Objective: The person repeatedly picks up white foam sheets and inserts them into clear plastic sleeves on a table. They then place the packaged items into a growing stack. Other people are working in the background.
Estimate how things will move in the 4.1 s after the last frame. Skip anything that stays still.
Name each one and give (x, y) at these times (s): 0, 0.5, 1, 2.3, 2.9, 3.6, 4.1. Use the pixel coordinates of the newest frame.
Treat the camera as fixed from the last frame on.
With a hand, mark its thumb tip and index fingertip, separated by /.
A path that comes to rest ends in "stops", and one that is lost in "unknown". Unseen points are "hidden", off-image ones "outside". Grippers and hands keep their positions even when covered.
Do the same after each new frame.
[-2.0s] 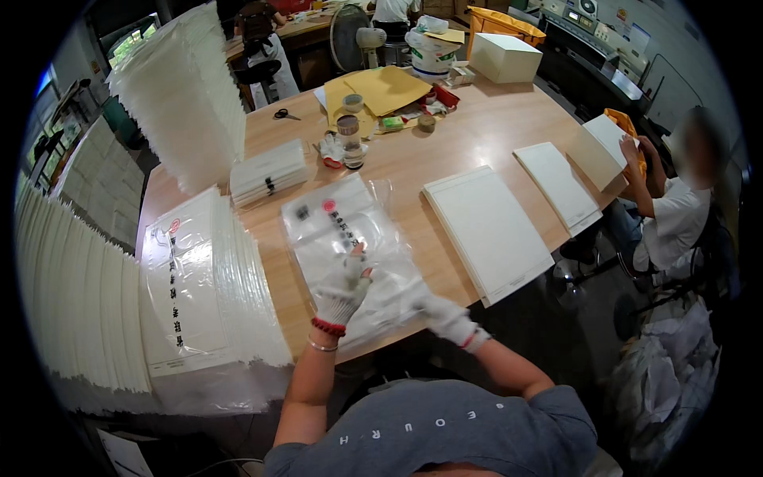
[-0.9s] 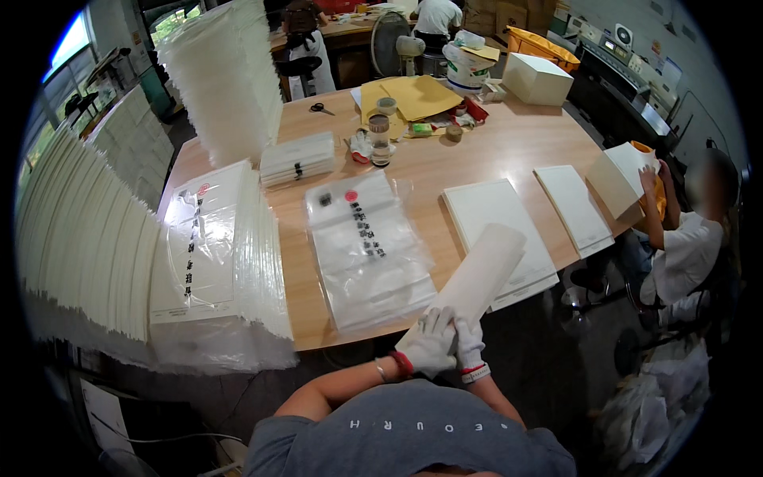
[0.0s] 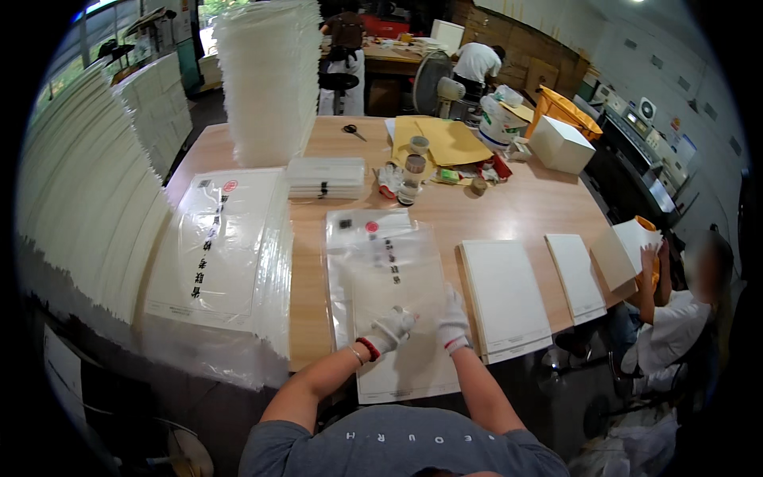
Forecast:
white sheet: (403, 328) (396, 342) (396, 345) (305, 257) (210, 243) stops
clear printed plastic sleeve: (396, 283) (396, 288) (393, 305) (304, 270) (208, 250) stops
clear printed plastic sleeve: (346, 268) (346, 268) (346, 268) (346, 268) (346, 268) (384, 281) (390, 280)
left hand: (405, 325)/(413, 312) (353, 322)/(348, 319) (357, 354)/(349, 350) (242, 371)/(252, 373) (316, 390)/(318, 385) (377, 332)/(376, 335) (386, 275)/(385, 274)
right hand: (441, 303)/(450, 290) (439, 324)/(444, 325) (437, 346)/(447, 348) (366, 336)/(358, 322) (372, 380)/(366, 377) (395, 332)/(388, 336) (378, 299)/(379, 290)

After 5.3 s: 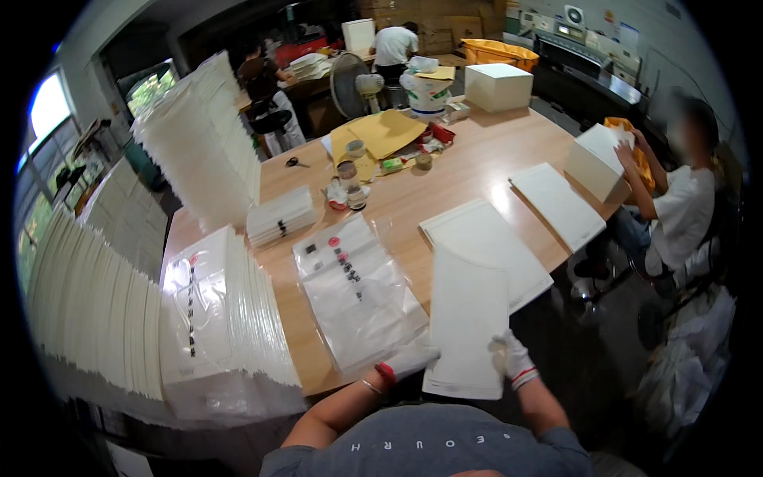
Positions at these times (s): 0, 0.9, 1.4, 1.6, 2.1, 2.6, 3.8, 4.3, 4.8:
white sheet: (467, 322) (405, 322) (397, 340) (392, 336) (382, 325) (221, 278) (201, 302) stops
clear printed plastic sleeve: (358, 292) (380, 289) (376, 292) (385, 323) (384, 333) (222, 289) (200, 309) stops
clear printed plastic sleeve: hidden (304, 292) (304, 292) (304, 292) (304, 292) (304, 292) (354, 288) (352, 281) (350, 282)
left hand: (445, 355)/(445, 335) (421, 323)/(419, 307) (350, 335)/(342, 324) (361, 381)/(356, 370) (363, 409)/(367, 407) (198, 398)/(194, 390) (378, 341)/(376, 339) (370, 326)/(368, 331) (357, 280)/(354, 273)
right hand: (504, 331)/(489, 334) (434, 320)/(442, 311) (429, 317)/(429, 290) (443, 363)/(438, 333) (462, 385)/(457, 369) (300, 356)/(292, 355) (411, 350)/(407, 348) (377, 325)/(378, 325) (365, 313)/(359, 305)

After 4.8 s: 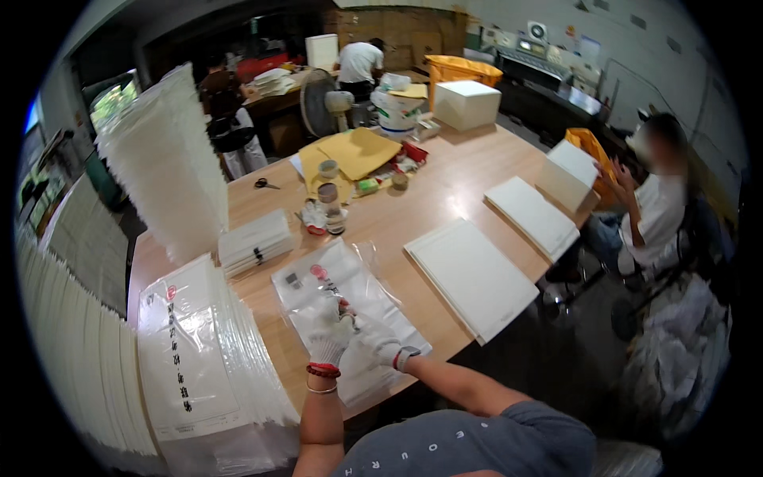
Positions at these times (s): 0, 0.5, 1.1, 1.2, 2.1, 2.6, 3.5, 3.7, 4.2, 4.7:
white sheet: (471, 275) (474, 275) (465, 339) (464, 339) (428, 362) (396, 354) (374, 352) (373, 354) (175, 352) (183, 350)
clear printed plastic sleeve: (346, 316) (356, 322) (356, 322) (356, 322) (349, 322) (358, 306) (378, 361) (377, 362) (176, 364) (184, 357)
left hand: (352, 313)/(348, 305) (385, 373)/(379, 360) (443, 368)/(446, 361) (446, 376)/(445, 364) (408, 328)/(402, 312) (360, 347)/(355, 334) (372, 442)/(373, 442) (385, 431)/(385, 430) (164, 448)/(162, 443) (383, 409)/(379, 398)
right hand: (359, 343)/(351, 336) (484, 341)/(485, 318) (491, 354)/(484, 349) (503, 342)/(494, 342) (448, 379)/(449, 367) (412, 314)/(419, 309) (467, 400)/(456, 384) (449, 381)/(441, 379) (263, 449)/(255, 450) (421, 394)/(415, 390)

